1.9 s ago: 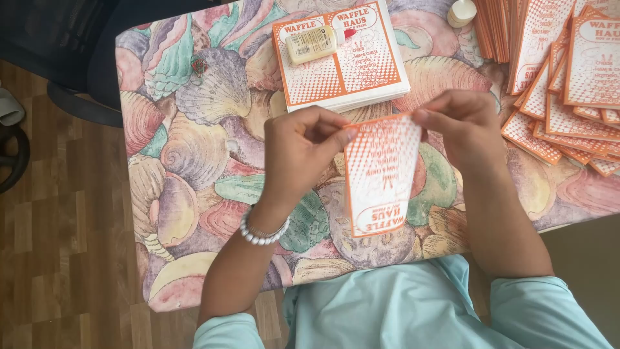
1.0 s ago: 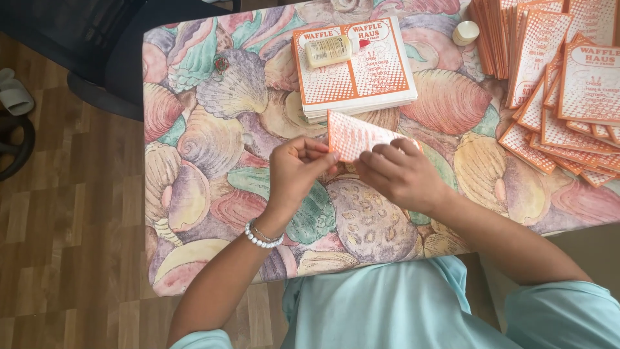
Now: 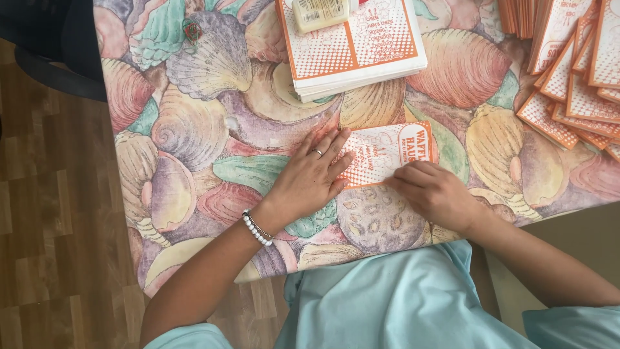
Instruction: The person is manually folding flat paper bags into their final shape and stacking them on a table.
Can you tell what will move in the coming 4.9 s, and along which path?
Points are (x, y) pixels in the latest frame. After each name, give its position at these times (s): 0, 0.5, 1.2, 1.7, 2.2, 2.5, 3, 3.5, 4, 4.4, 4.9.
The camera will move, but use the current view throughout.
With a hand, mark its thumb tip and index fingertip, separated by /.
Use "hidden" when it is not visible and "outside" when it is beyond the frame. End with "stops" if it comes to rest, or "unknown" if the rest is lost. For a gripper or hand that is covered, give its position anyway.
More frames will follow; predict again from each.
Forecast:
folded orange-and-white paper bag: (380, 155) (379, 155) (378, 155) (380, 154) (371, 159) (381, 155) (377, 154) (370, 157) (381, 158) (397, 155) (533, 53)
left hand: (351, 180)/(351, 157) (352, 186)/(364, 153) (348, 184)/(359, 154) (345, 188)/(363, 147) (346, 189)/(362, 147) (344, 189)/(361, 149) (346, 188)/(365, 147) (350, 182)/(362, 147) (351, 139)/(347, 125) (367, 138)/(362, 139) (405, 112)/(386, 82)
right hand: (396, 186)/(388, 183) (419, 179)/(411, 179) (374, 184)/(371, 185) (403, 182)/(398, 180) (374, 146)/(365, 134) (422, 130)/(415, 122) (403, 193)/(390, 187) (365, 146)/(364, 130) (403, 131)/(401, 121) (424, 145)/(439, 96) (539, 79)/outside

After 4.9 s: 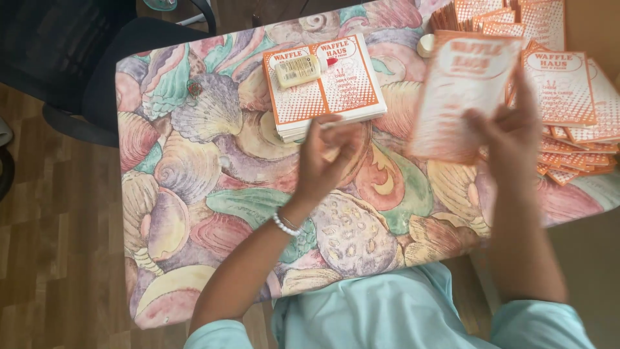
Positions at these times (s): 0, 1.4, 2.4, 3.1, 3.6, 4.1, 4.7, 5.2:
folded orange-and-white paper bag: (465, 97) (510, 100) stops
printed Waffle Haus paper sheet: (324, 80) (323, 75) (324, 79) (323, 79) (319, 81) (322, 85) (306, 41) (297, 59)
glue bottle with red tip: (301, 70) (301, 70) (301, 70) (301, 70) (301, 70) (307, 61) (352, 41) (309, 80)
left hand: (358, 143)/(345, 121) (291, 128)/(283, 121) (284, 117)/(283, 102) (285, 113)/(282, 101) (289, 114)/(280, 107) (288, 101)/(276, 106) (277, 48)/(276, 31) (231, 62)/(239, 61)
right hand: (470, 116)/(516, 65) (320, 100)/(320, 88) (316, 110)/(316, 93) (310, 118)/(314, 108) (311, 104)/(319, 105) (320, 75)/(312, 47) (365, 81)/(363, 48) (339, 104)/(343, 45)

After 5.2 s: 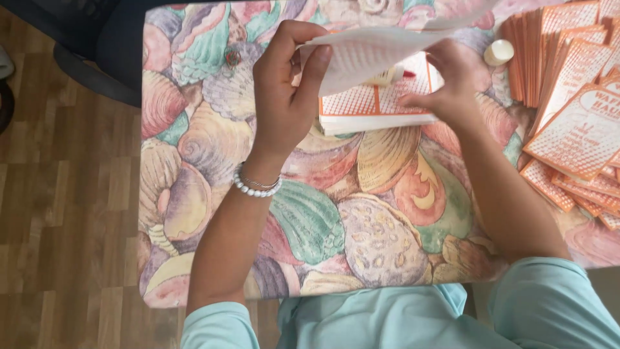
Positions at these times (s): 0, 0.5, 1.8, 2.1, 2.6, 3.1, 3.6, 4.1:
printed Waffle Haus paper sheet: (383, 50) (384, 133) (399, 137) (397, 144) (390, 140) (387, 140) (383, 134) (372, 137)
left hand: (321, 46)/(325, 45) (313, 130)/(310, 133) (320, 147)/(331, 140) (316, 144)/(328, 137) (317, 151)/(325, 146) (313, 150)/(322, 149) (312, 150)/(321, 149) (319, 149)/(323, 149)
right hand: (404, 106)/(422, 39) (424, 136)/(433, 131) (416, 151)/(452, 110) (422, 148)/(449, 114) (421, 150)/(457, 107) (421, 149)/(445, 115) (417, 147)/(433, 131) (387, 140)/(406, 90)

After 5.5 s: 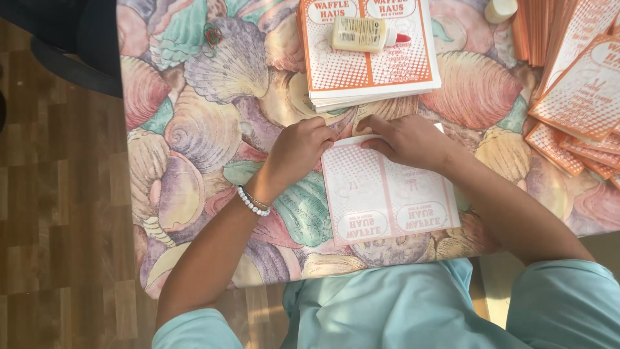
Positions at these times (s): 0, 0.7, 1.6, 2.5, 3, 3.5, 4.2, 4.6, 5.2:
left hand: (331, 143)/(331, 144) (332, 143)/(329, 145) (334, 153)/(343, 151) (341, 148)/(345, 146) (343, 148)/(343, 148) (336, 150)/(336, 148) (329, 154)/(338, 149) (316, 156)/(315, 159) (344, 175)/(356, 145)
right hand: (366, 144)/(365, 129) (390, 136)/(393, 136) (396, 154)/(386, 148) (396, 156)/(375, 147) (396, 155)/(367, 145) (397, 158)/(364, 146) (392, 160)/(365, 146) (393, 158)/(365, 144) (397, 154)/(386, 142)

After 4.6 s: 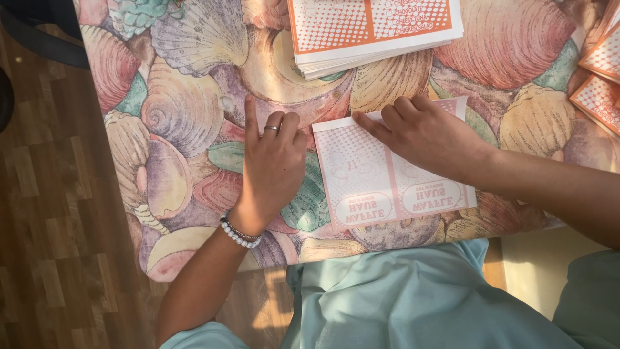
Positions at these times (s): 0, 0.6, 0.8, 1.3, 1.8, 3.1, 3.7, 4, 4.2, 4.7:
left hand: (305, 133)/(305, 136) (341, 153)/(353, 116) (343, 151)/(355, 114) (349, 145)/(356, 112) (357, 140)/(363, 117) (362, 138)/(384, 109) (365, 133)/(392, 108) stops
right hand: (398, 130)/(363, 115) (403, 125)/(390, 112) (404, 123)/(391, 112) (403, 123)/(388, 109) (399, 124)/(387, 112) (433, 114)/(430, 112) (430, 111)/(425, 112) (441, 112)/(441, 111) (439, 110)/(438, 111) (460, 110)/(445, 103)

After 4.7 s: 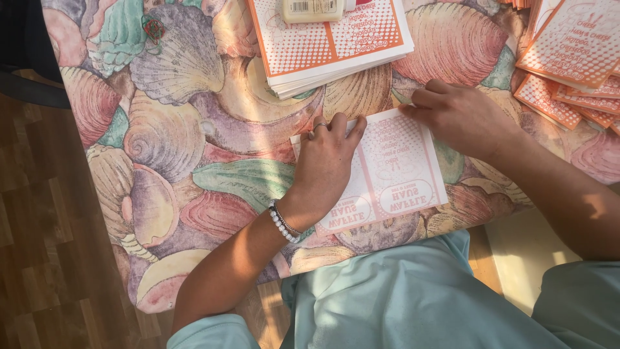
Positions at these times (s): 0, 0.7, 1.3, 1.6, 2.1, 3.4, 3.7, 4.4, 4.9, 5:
printed Waffle Haus paper sheet: (367, 172) (365, 172) (366, 171) (366, 173) (366, 172) (364, 105) (333, 120) (368, 173) (366, 168) (366, 166)
left hand: (337, 143)/(358, 118) (316, 159)/(326, 130) (316, 158)/(321, 131) (317, 154)/(323, 131) (316, 151)/(322, 133) (308, 124)/(310, 121) (307, 127)/(310, 115) (268, 133)/(278, 129) (306, 151)/(301, 130) (306, 151)/(301, 128)
right hand: (420, 115)/(406, 110) (410, 116)/(402, 118) (392, 121)/(391, 124) (374, 127)/(372, 130) (422, 112)/(417, 115) (516, 47)/(489, 15) (304, 141)/(314, 90) (304, 108)/(303, 104) (309, 114)/(306, 105) (309, 114)/(306, 105)

